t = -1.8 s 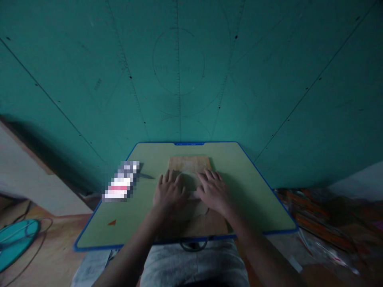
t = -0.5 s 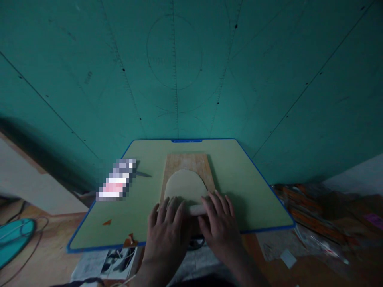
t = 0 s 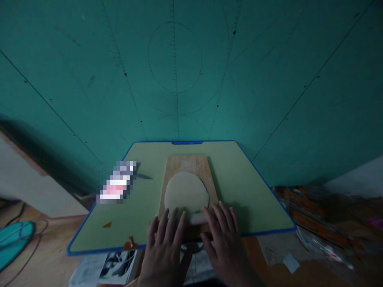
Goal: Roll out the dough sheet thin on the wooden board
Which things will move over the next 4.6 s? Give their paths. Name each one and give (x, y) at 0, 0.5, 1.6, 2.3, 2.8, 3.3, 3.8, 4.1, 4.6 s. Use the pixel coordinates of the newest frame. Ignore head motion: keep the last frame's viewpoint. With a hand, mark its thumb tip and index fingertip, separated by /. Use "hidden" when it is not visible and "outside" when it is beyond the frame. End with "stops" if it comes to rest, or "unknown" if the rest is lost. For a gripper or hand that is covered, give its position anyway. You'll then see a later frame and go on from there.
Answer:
wooden rolling pin: (190, 219) (191, 222) (187, 204) (185, 197) (185, 191) (184, 185) (186, 205) (185, 200) (185, 196)
left hand: (185, 241)/(185, 216) (186, 247)/(186, 219) (188, 202)/(183, 191) (184, 186)/(178, 177) (182, 177)/(178, 170) (179, 172)/(177, 171) (184, 200)/(180, 195) (183, 188)/(178, 183) (186, 188)/(184, 185)
right hand: (205, 233)/(203, 210) (202, 239)/(204, 213) (195, 199)/(194, 190) (192, 186)/(195, 182) (189, 176)/(194, 173) (190, 171)/(192, 169) (194, 202)/(197, 188) (191, 192)/(196, 175) (192, 188)/(192, 180)

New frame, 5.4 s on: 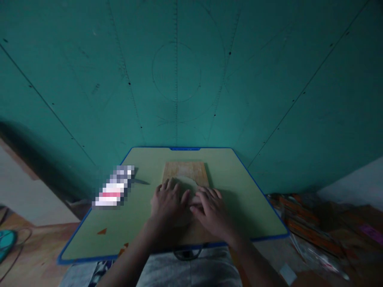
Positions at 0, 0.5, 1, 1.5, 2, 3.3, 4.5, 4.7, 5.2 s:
wooden rolling pin: (185, 202) (184, 191) (185, 192) (186, 194) (187, 202) (186, 198) (183, 180) stops
left hand: (188, 198)/(187, 195) (186, 177)/(184, 177) (186, 183)/(183, 185) (186, 188)/(183, 186) (185, 194)/(182, 191) (188, 196)/(182, 187) (175, 166)/(173, 167) (174, 164)/(172, 165) (174, 159)/(173, 162)
right hand: (193, 205)/(194, 196) (189, 180)/(193, 174) (190, 183)/(193, 180) (191, 191)/(193, 184) (192, 199)/(193, 193) (197, 195)/(195, 181) (195, 166)/(194, 165) (195, 164)/(194, 165) (196, 161)/(195, 163)

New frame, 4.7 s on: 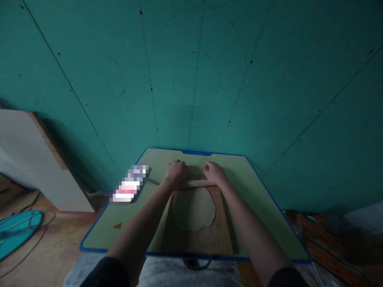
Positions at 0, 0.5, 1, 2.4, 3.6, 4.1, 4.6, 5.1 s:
left hand: (185, 167)/(183, 168) (185, 162)/(184, 165) (185, 160)/(183, 163) (186, 158)/(185, 160) (187, 158)/(185, 160) (187, 160)/(187, 162) (186, 166)/(185, 168) (188, 178)/(182, 175)
right hand: (205, 169)/(204, 169) (206, 166)/(205, 168) (205, 164)/(204, 166) (205, 161)/(204, 163) (205, 161)/(204, 164) (205, 165)/(204, 167) (205, 173)/(206, 170) (206, 183)/(206, 175)

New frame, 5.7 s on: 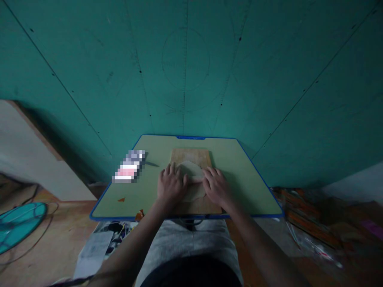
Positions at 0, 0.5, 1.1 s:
wooden rolling pin: (189, 181) (192, 189) (193, 193)
left hand: (185, 175)/(180, 169) (187, 200)/(180, 183) (184, 213)/(183, 193)
right hand: (204, 178)/(200, 171) (213, 201)/(206, 184) (213, 193)/(207, 188)

